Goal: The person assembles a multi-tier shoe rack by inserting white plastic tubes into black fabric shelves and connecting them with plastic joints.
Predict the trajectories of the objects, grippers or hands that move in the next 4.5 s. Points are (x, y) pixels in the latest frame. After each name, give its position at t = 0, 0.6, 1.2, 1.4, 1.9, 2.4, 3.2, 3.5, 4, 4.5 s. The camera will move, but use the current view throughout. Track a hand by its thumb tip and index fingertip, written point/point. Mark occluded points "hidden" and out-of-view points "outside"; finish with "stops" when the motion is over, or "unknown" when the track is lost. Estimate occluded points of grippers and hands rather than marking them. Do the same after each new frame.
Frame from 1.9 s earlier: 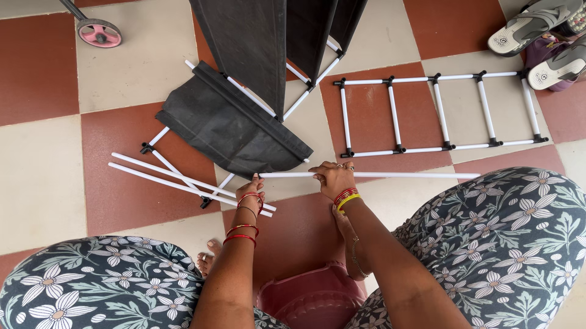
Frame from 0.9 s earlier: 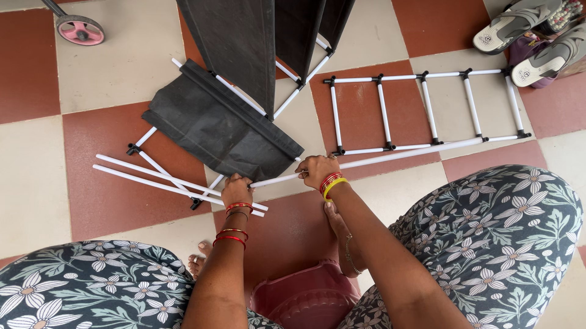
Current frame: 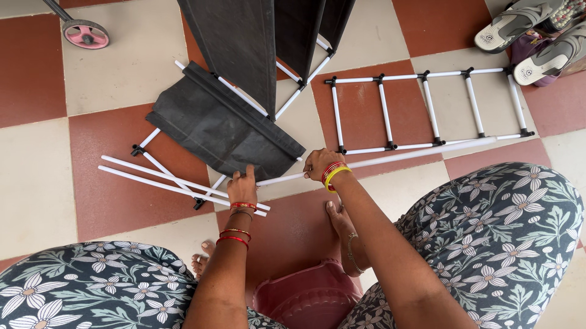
white plastic tube: (375, 162) (382, 159) (376, 170) (376, 176) (375, 177) (367, 193) (366, 180) (366, 184) (368, 193) (371, 184)
left hand: (254, 186)/(250, 168) (247, 186)/(252, 181) (253, 187)/(264, 197) (254, 182)/(259, 191) (257, 181)/(262, 190) (253, 173)/(263, 180) (260, 192)/(268, 192) (261, 195)/(263, 198) (266, 191)/(268, 194) (269, 188)/(271, 193)
right hand: (304, 177)/(308, 174) (306, 178)/(308, 177) (305, 185)/(307, 184) (306, 187)/(308, 184) (309, 187)/(313, 181) (311, 194)/(314, 185) (305, 188)/(308, 182) (310, 191)/(313, 184) (316, 197)/(320, 189) (315, 189)/(318, 184)

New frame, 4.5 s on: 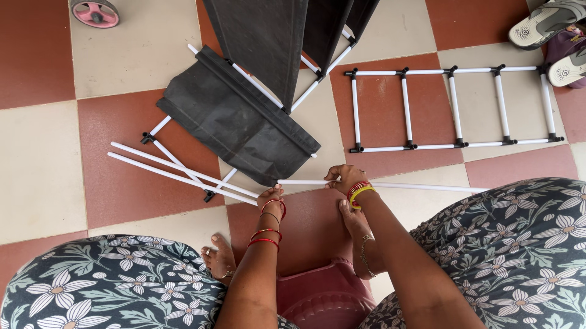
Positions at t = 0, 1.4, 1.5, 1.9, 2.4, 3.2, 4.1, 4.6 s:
white plastic tube: (385, 185) (377, 185) (378, 185) (390, 172) (391, 172) (403, 112) (387, 90) (398, 97)
black fabric shelf: (238, 117) (239, 115) (238, 115) (242, 117) (239, 115) (274, 132) (261, 137) (270, 137)
left hand: (279, 184)/(280, 189) (264, 169)/(262, 172) (264, 172)/(265, 175) (283, 173)/(285, 178) (268, 177)/(255, 167) (267, 136)/(267, 120) (261, 120)/(260, 118) (267, 118)/(264, 109)
right hand: (326, 186)/(329, 181) (312, 175)/(316, 174) (312, 177)/(317, 175) (305, 178)/(311, 169) (315, 166)/(300, 159) (335, 121)/(321, 114) (313, 107)/(296, 88) (289, 121)/(289, 108)

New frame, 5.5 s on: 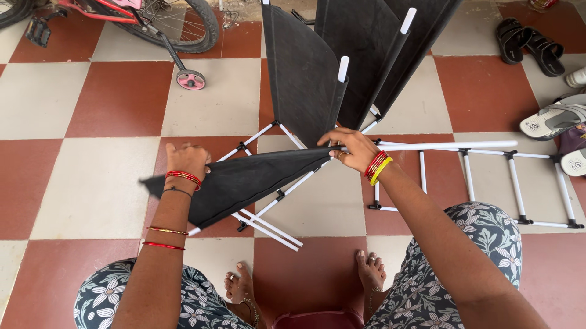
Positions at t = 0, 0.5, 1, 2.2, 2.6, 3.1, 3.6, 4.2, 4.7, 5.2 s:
white plastic tube: (385, 148) (344, 160) (308, 156) (272, 170) (244, 182) (235, 182) (221, 187) (239, 198) (270, 183) (274, 181)
black fabric shelf: (243, 181) (254, 196) (254, 189) (214, 204) (218, 199) (217, 199) (220, 195) (234, 205) (250, 198) (267, 191)
left hand: (206, 170)/(207, 168) (265, 202)/(260, 170) (259, 174)/(254, 174) (260, 178)/(260, 172) (274, 174)/(275, 168) (269, 170)/(269, 161) (270, 167)/(266, 162) (280, 170)/(277, 164) (234, 166)/(235, 163) (236, 154)/(237, 142)
right hand: (331, 156)/(324, 147) (303, 175)/(293, 170) (337, 155)/(329, 150) (345, 154)/(342, 152) (307, 168)/(302, 156) (347, 151)/(337, 125) (324, 169)/(307, 126) (291, 147)/(295, 156) (272, 150)/(270, 140) (285, 148)/(278, 138)

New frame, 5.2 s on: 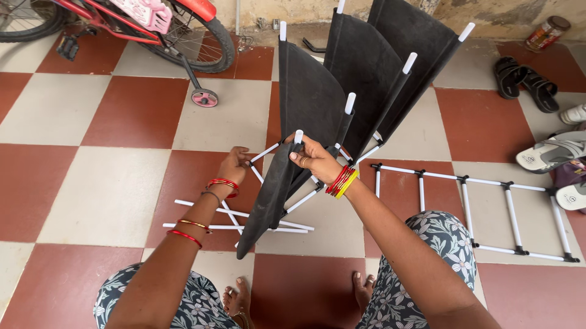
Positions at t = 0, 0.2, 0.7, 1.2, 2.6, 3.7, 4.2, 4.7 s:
white plastic tube: (277, 187) (283, 186) (300, 172) (323, 150) stops
black fabric shelf: (270, 196) (276, 192) (280, 196) (290, 136) (278, 146) (280, 136) stops
left hand: (243, 162)/(245, 151) (271, 162)/(274, 149) (287, 161)/(285, 159) (248, 125)/(242, 115) (235, 130)/(234, 123) (229, 120)/(229, 112) (231, 119)/(208, 98) (233, 105)/(213, 71)
right hand: (289, 156)/(283, 147) (299, 160)/(294, 149) (313, 153)/(308, 135) (341, 118)/(342, 109) (325, 133)/(334, 131) (329, 127)/(339, 128) stops

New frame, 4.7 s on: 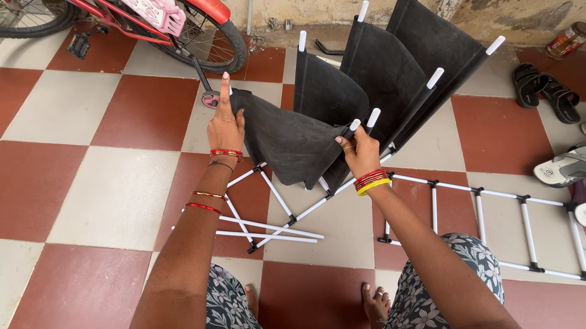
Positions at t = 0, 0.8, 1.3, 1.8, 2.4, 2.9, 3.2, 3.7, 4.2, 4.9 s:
white plastic tube: (331, 157) (329, 155) (325, 158) (325, 158) (325, 159) (311, 170) (303, 171) (301, 172) (303, 173) (301, 187)
black fabric shelf: (289, 142) (284, 139) (283, 142) (284, 148) (285, 148) (276, 146) (272, 147) (272, 146) (271, 146) (267, 133)
left hand: (240, 112)/(220, 78) (229, 112)/(214, 67) (218, 66)/(218, 72) (219, 66)/(231, 79) (218, 74)/(227, 87) (252, 164)/(258, 168) (295, 197)/(288, 185) (298, 194)/(294, 187) (300, 194)/(298, 187) (310, 187)/(295, 192)
right hand: (338, 138)/(347, 139) (334, 138)/(346, 135) (328, 140)/(338, 135) (327, 141)/(336, 133) (327, 142)/(338, 134) (307, 155)/(316, 136) (300, 159)/(310, 138) (302, 154)/(313, 138) (303, 156)/(314, 141) (292, 180)/(303, 165)

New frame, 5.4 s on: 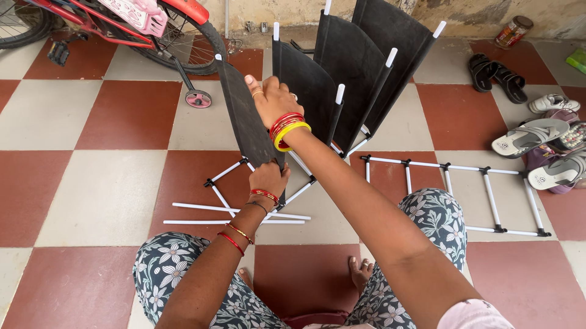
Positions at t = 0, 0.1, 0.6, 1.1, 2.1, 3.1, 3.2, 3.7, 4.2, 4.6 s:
white plastic tube: (279, 155) (279, 157) (279, 160) (277, 160) (283, 139) (306, 142) stops
black fabric shelf: (247, 123) (246, 125) (246, 125) (243, 116) (258, 108) (281, 109) stops
white plastic tube: (242, 211) (242, 211) (242, 211) (242, 211) (242, 211) (242, 211) (242, 211) (242, 211) (273, 181) (273, 186)
white plastic tube: (233, 222) (233, 222) (233, 222) (233, 222) (233, 222) (233, 222) (233, 222) (233, 222) (264, 204) (263, 205)
left hand: (288, 165)/(276, 173) (288, 165)/(276, 174) (287, 166)/(276, 173) (283, 175)/(272, 181) (285, 153)/(279, 150) (289, 215)/(288, 210) (290, 220)/(290, 216) (296, 236)/(296, 234) stops
right hand: (250, 77)/(267, 88) (245, 84)/(268, 94) (238, 91)/(265, 99) (228, 99)/(253, 112) (298, 179)/(300, 175) (325, 210)/(320, 208) (326, 210)/(322, 209) (326, 199)/(325, 202) (323, 193)/(321, 196) (320, 196)/(321, 194)

